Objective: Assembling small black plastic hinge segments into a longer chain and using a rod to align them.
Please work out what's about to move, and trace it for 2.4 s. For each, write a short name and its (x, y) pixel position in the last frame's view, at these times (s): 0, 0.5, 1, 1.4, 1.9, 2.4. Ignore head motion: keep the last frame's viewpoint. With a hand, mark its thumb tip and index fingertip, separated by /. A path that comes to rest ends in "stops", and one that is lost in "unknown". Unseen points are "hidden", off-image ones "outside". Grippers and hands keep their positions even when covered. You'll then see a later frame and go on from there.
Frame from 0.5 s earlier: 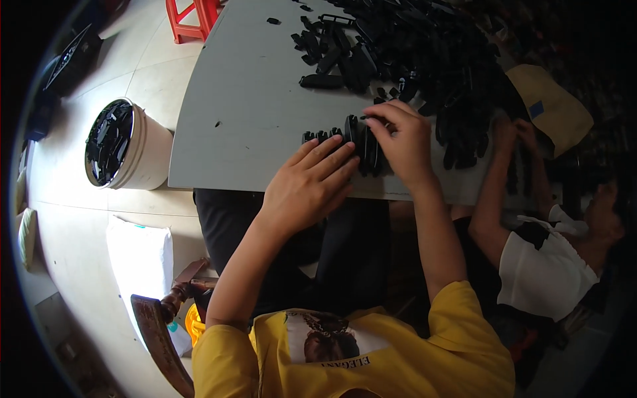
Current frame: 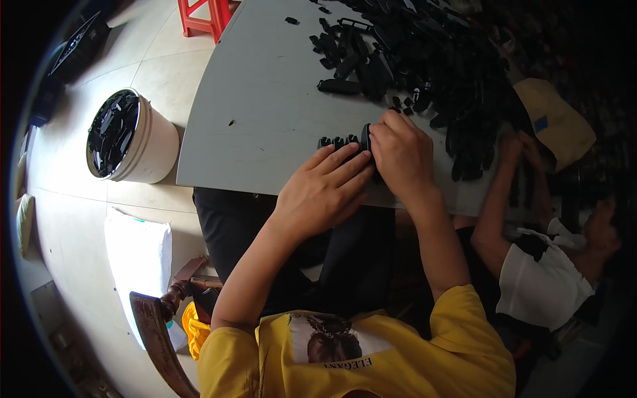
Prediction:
small black plastic piece: hidden hidden (414, 126) (371, 126) hidden hidden
left hand: (359, 193)/(369, 167) (357, 192)/(369, 165) (342, 190)/(356, 172) (350, 193)/(360, 173) (347, 191)/(361, 172) (343, 189)/(354, 170)
right hand: (376, 134)/(375, 129) (404, 121)/(393, 109) (408, 130)/(412, 123) (373, 141)/(365, 129) (371, 152)/(359, 141) (396, 112)/(392, 99)

